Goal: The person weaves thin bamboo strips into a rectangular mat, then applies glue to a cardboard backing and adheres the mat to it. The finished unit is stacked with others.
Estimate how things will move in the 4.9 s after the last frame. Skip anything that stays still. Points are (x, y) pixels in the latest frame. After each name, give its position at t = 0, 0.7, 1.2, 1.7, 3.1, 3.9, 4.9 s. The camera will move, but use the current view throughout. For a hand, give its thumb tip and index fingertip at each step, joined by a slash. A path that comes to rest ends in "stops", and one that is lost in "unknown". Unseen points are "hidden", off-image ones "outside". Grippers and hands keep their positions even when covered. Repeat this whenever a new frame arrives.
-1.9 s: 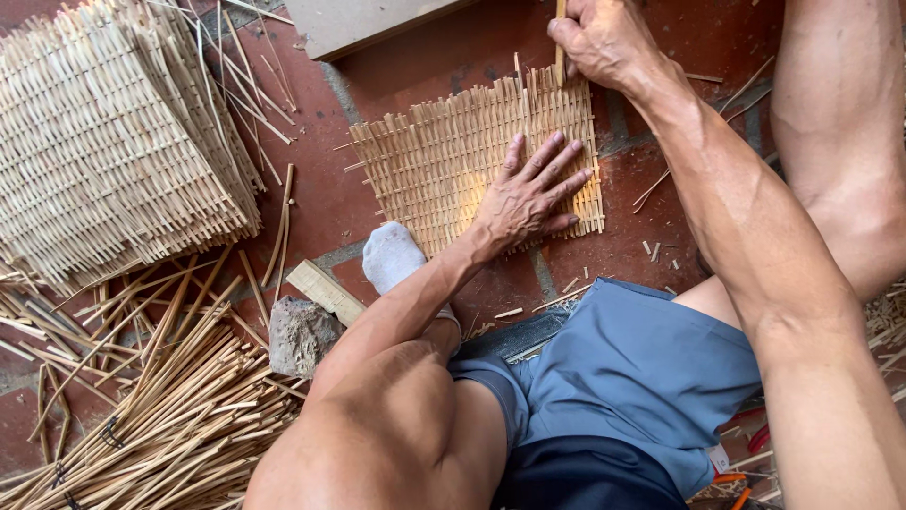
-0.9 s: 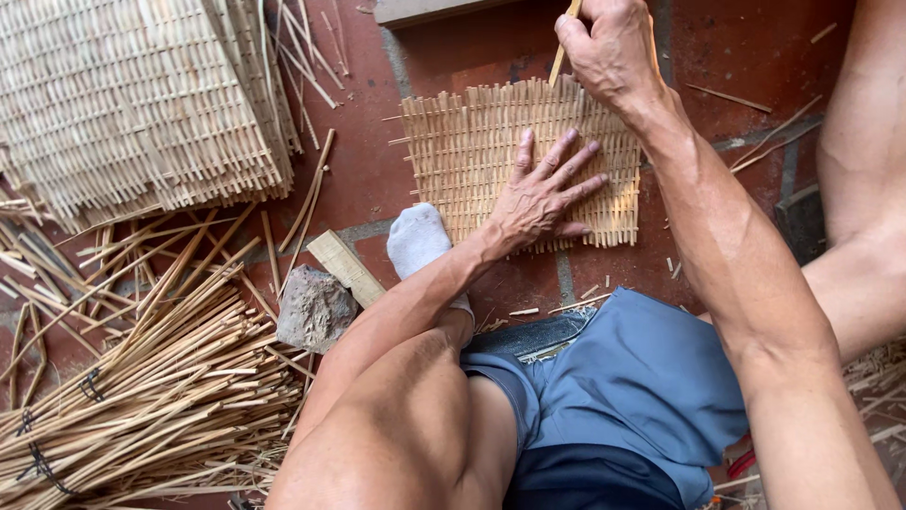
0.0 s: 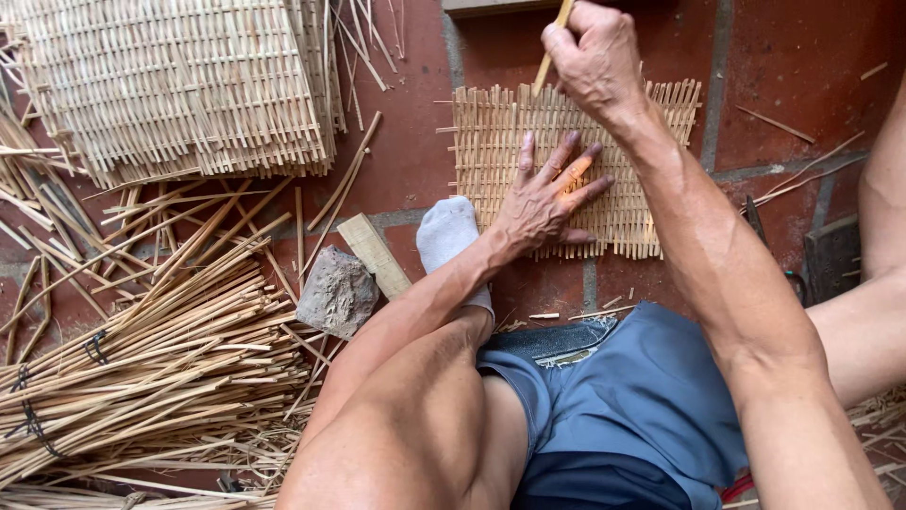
short flat bamboo stick: (552, 47) (499, 60) (491, 62) (667, 137) (642, 271) (607, 274) (557, 269)
left hand: (591, 243)/(610, 176) (586, 244)/(601, 173) (590, 243)/(597, 171) (589, 238)/(600, 176) (628, 218)/(653, 189) (604, 208)/(628, 170) (556, 206)/(575, 157)
right hand: (546, 5)/(548, 44) (486, 15)/(504, 48) (481, 19)/(493, 53) (661, 126)/(660, 147) (635, 272)/(641, 287) (601, 272)/(610, 286) (556, 272)/(567, 285)

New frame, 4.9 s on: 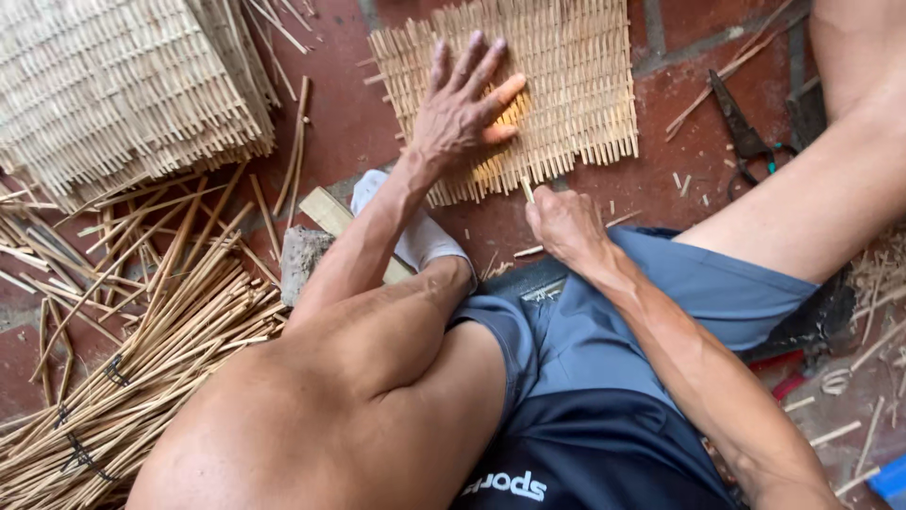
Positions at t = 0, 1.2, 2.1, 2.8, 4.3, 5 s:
short flat bamboo stick: (529, 194) (609, 176) (639, 168) stops
left hand: (519, 133)/(526, 75) (465, 130)/(464, 95) (526, 172)/(543, 120) (553, 183)/(571, 118) (561, 153)/(568, 116) (421, 41)/outside
right hand: (534, 201)/(549, 212) (616, 174)/(618, 179) (568, 22)/(579, 47) (566, 5)/(568, 17) (431, 9)/(427, 22) (434, 1)/(435, 4)

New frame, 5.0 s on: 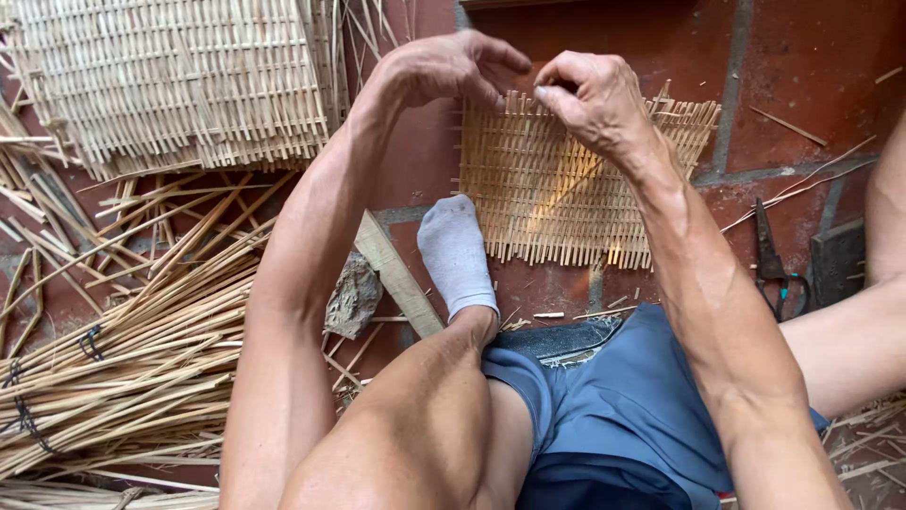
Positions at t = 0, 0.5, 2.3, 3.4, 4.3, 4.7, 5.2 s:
left hand: (505, 110)/(532, 61) (515, 131)/(544, 50) (595, 102)/(601, 87) (472, 207)/(474, 190) (511, 206)/(513, 183) (502, 204)/(503, 172) (505, 199)/(525, 205)
right hand: (533, 84)/(532, 85) (500, 109)/(514, 104) unknown

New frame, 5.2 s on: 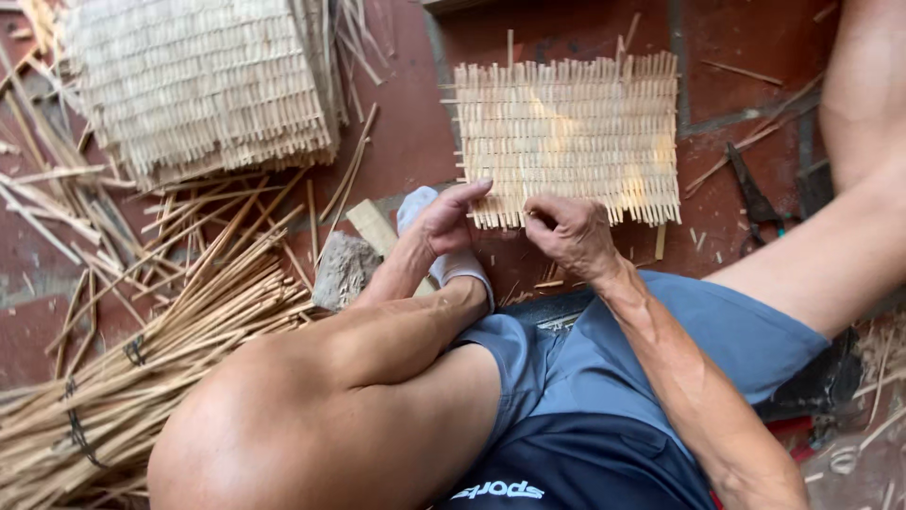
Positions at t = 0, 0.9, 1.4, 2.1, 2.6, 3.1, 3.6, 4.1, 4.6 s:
left hand: (490, 172)/(512, 180) (500, 203)/(507, 194) (448, 205)/(442, 191) (461, 191)/(457, 176) (461, 184)/(458, 170) (464, 204)/(462, 187) (464, 203)/(461, 189) (463, 203)/(460, 187) (449, 196)/(447, 180)
right hand: (529, 219)/(530, 213) (546, 273)/(549, 260) unknown

